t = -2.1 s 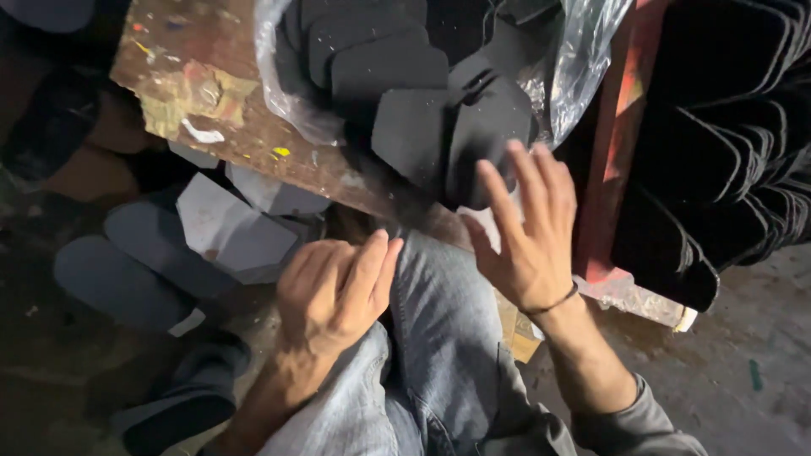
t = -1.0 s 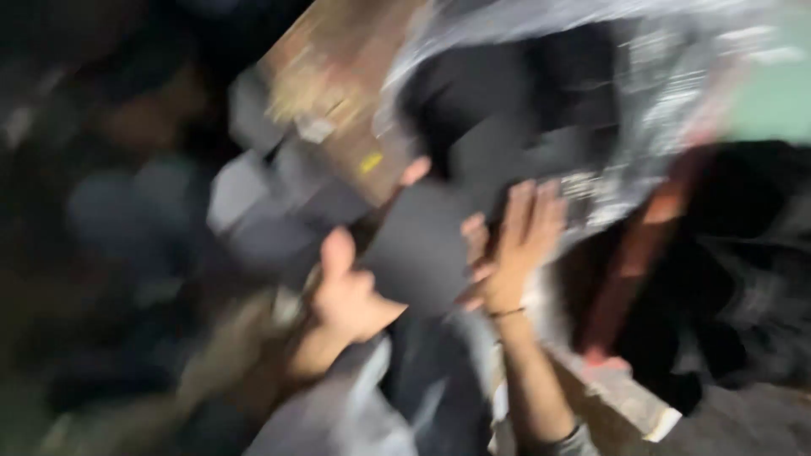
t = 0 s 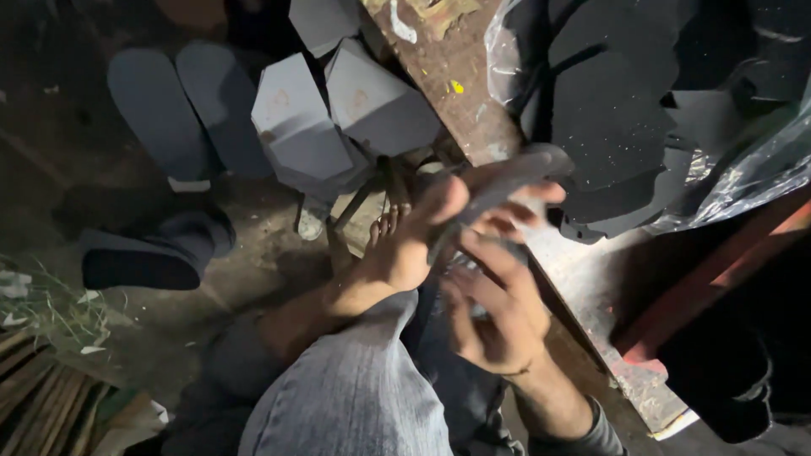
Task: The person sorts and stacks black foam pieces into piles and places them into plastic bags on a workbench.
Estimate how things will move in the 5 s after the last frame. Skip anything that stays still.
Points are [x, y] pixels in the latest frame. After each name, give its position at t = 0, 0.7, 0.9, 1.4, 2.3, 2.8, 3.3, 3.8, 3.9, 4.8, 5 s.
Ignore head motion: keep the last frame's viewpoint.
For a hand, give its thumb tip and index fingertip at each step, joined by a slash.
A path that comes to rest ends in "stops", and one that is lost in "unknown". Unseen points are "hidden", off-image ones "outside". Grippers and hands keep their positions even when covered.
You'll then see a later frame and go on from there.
stack of black foam pieces: [497, 193] [430, 171] [434, 171] [443, 203] [455, 208] [443, 235] [430, 218] [422, 206] [419, 206] [424, 198] [426, 195]
black foam piece: hidden [601, 131] [629, 138] [646, 135] [499, 214] [449, 231] [500, 226] [546, 191] [548, 188] [426, 198] [429, 196]
black foam piece: hidden hidden hidden hidden [582, 157] [582, 157] [582, 157] [582, 157] [582, 157] [582, 157] [603, 106]
left hand: [450, 185]/[521, 161] [378, 156]/[475, 126] [380, 144]/[471, 140] [366, 160]/[494, 135] [388, 146]/[487, 119] [361, 142]/[501, 131] [395, 196]/[490, 127] [378, 199]/[472, 115] [378, 198]/[472, 113] [368, 145]/[467, 109] [365, 145]/[468, 110]
right hand: [456, 280]/[470, 273] [576, 220]/[595, 199] [564, 214]/[609, 179] [640, 201]/[654, 167] [515, 285]/[536, 272] [419, 299]/[433, 296] [523, 279]/[538, 261] [559, 262]/[594, 233] [561, 262]/[601, 235] [563, 233]/[564, 211] [589, 219]/[591, 204]

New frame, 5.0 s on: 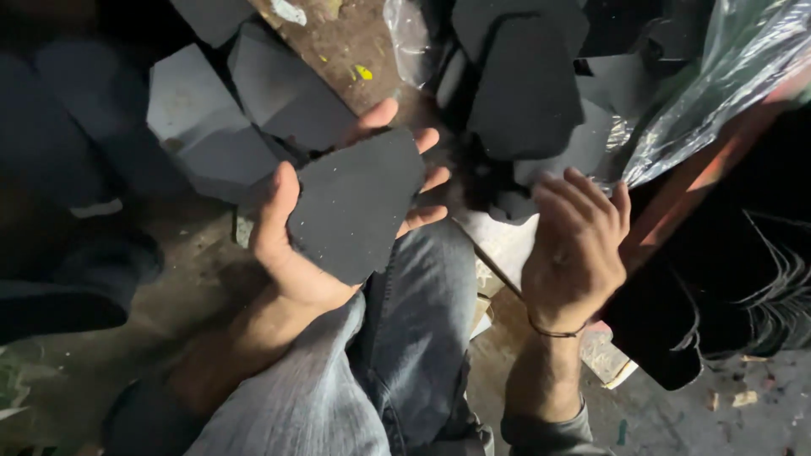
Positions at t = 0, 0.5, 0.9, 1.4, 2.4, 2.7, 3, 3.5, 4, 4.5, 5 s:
stack of black foam pieces: [356, 205] [359, 213] [377, 213] [370, 217] [380, 215] [380, 215] [381, 209] [397, 214] [398, 215] [399, 197] [387, 205]
black foam piece: [359, 205] [360, 213] [377, 213] hidden hidden hidden hidden hidden hidden hidden hidden
black foam piece: [526, 89] [511, 103] [467, 197] [416, 193] [383, 214] hidden hidden hidden hidden hidden hidden
black foam piece: hidden hidden [549, 151] [549, 151] [602, 190] [424, 210] [416, 204] [413, 209] hidden hidden hidden
black foam piece: hidden hidden hidden hidden hidden [545, 148] [545, 148] [576, 149] [420, 206] hidden hidden
left hand: [271, 163]/[389, 108] [283, 172]/[393, 124] [308, 168]/[409, 133] [290, 170]/[396, 120] [310, 186]/[408, 122] [312, 185]/[412, 126] [301, 190]/[411, 123] [346, 205]/[421, 122] [351, 211]/[413, 130] [331, 183]/[410, 116] [315, 176]/[408, 123]
right hand: [531, 202]/[530, 189] [503, 183]/[500, 156] [461, 260]/[470, 235] [420, 273]/[423, 282] [589, 238]/[591, 218] [389, 318]/[400, 307] [418, 278]/[425, 252] [560, 206]/[579, 169] [513, 189]/[541, 139] [401, 286]/[399, 266] [500, 216]/[538, 184]

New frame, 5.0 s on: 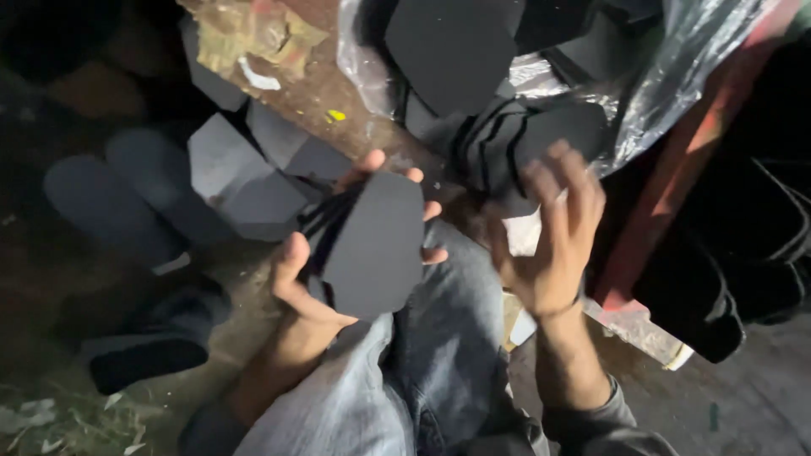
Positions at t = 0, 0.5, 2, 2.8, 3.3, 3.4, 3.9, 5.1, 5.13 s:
stack of black foam pieces: [367, 244] [385, 249] [380, 242] [383, 241] [374, 244] [376, 237] [378, 251] [345, 264] [347, 264]
black foam piece: [558, 142] [414, 246] hidden hidden hidden hidden hidden hidden hidden
black foam piece: hidden hidden [506, 164] [397, 242] [386, 244] [390, 237] hidden hidden hidden
black foam piece: hidden hidden hidden [522, 170] [559, 170] [575, 184] [391, 253] hidden hidden
left hand: [291, 238]/[377, 161] [359, 299]/[387, 167] [330, 271]/[382, 166] [350, 283]/[383, 166] [335, 278]/[380, 159] [342, 275]/[379, 157] [329, 272]/[389, 167] [297, 215]/[412, 188] [295, 214]/[412, 189]
right hand: [496, 223]/[520, 188] [440, 297]/[450, 256] [476, 232]/[483, 200] [437, 314]/[439, 294] [558, 214]/[554, 193] [542, 229]/[560, 209] [492, 223]/[506, 187] [544, 232]/[556, 209] [564, 228]/[578, 208]

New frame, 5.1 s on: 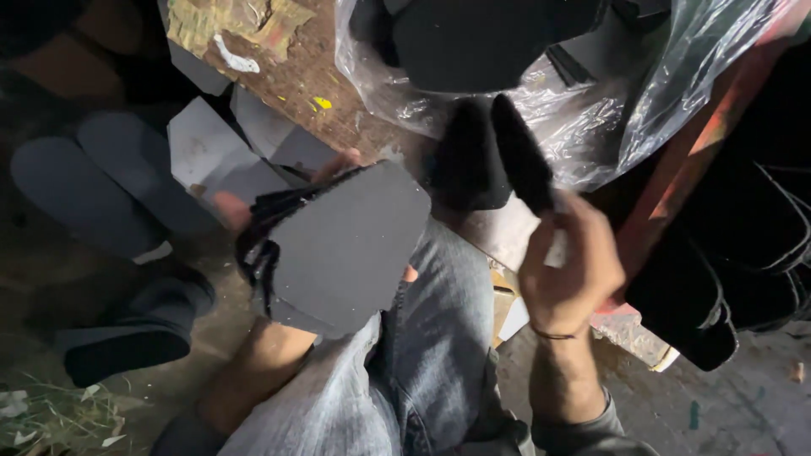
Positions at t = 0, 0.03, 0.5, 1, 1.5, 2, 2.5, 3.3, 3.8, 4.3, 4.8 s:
stack of black foam pieces: [338, 247] [341, 248] [380, 267] [389, 261] [373, 264] [354, 262] [361, 261] [383, 247] [380, 240] [383, 258] [363, 253]
black foam piece: [522, 155] [533, 158] [424, 253] [439, 264] [389, 272] hidden hidden hidden hidden hidden hidden
black foam piece: [466, 158] [466, 158] [466, 158] [466, 158] [490, 169] [366, 266] [370, 264] hidden hidden hidden hidden
black foam piece: hidden hidden hidden hidden [494, 11] [494, 11] [457, 116] [410, 258] [387, 266] hidden hidden
black foam piece: hidden hidden hidden hidden hidden hidden hidden [494, 130] [526, 160] [396, 264] [375, 259]
black foam piece: hidden hidden hidden hidden hidden hidden hidden hidden hidden [474, 107] [471, 126]
left hand: [288, 193]/[412, 170] [286, 191]/[412, 170] [270, 178]/[395, 172] [287, 182]/[409, 168] [262, 191]/[398, 166] [258, 191]/[388, 163] [241, 202]/[373, 168] [260, 192]/[383, 186] [253, 179]/[377, 162] [263, 179]/[383, 165] [244, 181]/[383, 160]
right hand: [548, 220]/[562, 197] [569, 216]/[584, 196] [429, 331]/[435, 327] [377, 339]/[475, 206] [467, 234]/[509, 168] [440, 256]/[446, 223] [425, 172]/[446, 89] [471, 306]/[465, 261] [522, 188]/[569, 168] [499, 196]/[505, 157] [492, 208]/[486, 159]

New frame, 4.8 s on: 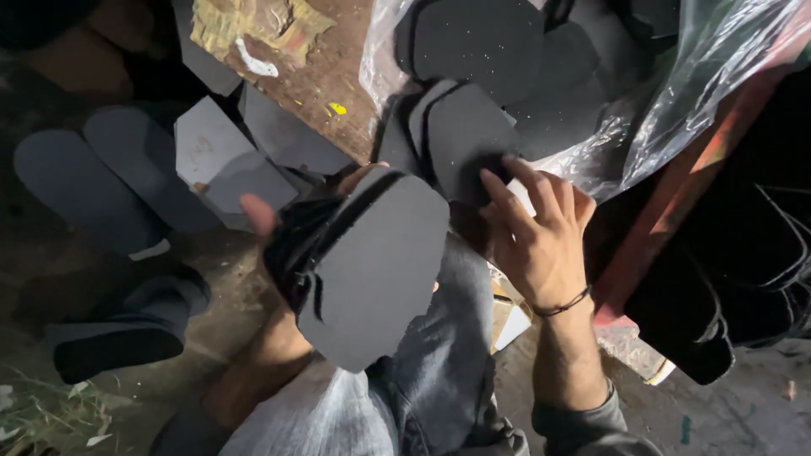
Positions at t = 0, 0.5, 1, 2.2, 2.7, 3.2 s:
stack of black foam pieces: [365, 263] [358, 262] [381, 255] [369, 286] hidden hidden
black foam piece: [471, 139] [377, 264] [396, 255] hidden hidden hidden
black foam piece: hidden [453, 133] [529, 133] [438, 256] hidden hidden
black foam piece: hidden hidden [439, 148] [439, 148] [433, 197] [399, 291]
left hand: [248, 190]/[386, 172] [235, 193]/[381, 170] [255, 178]/[337, 164] [227, 214]/[379, 198] unknown
right hand: [490, 219]/[485, 172] [446, 293]/[474, 244] [538, 197]/[573, 200] [495, 290]/[521, 246] [473, 260]/[461, 219] [450, 385]/[456, 367]

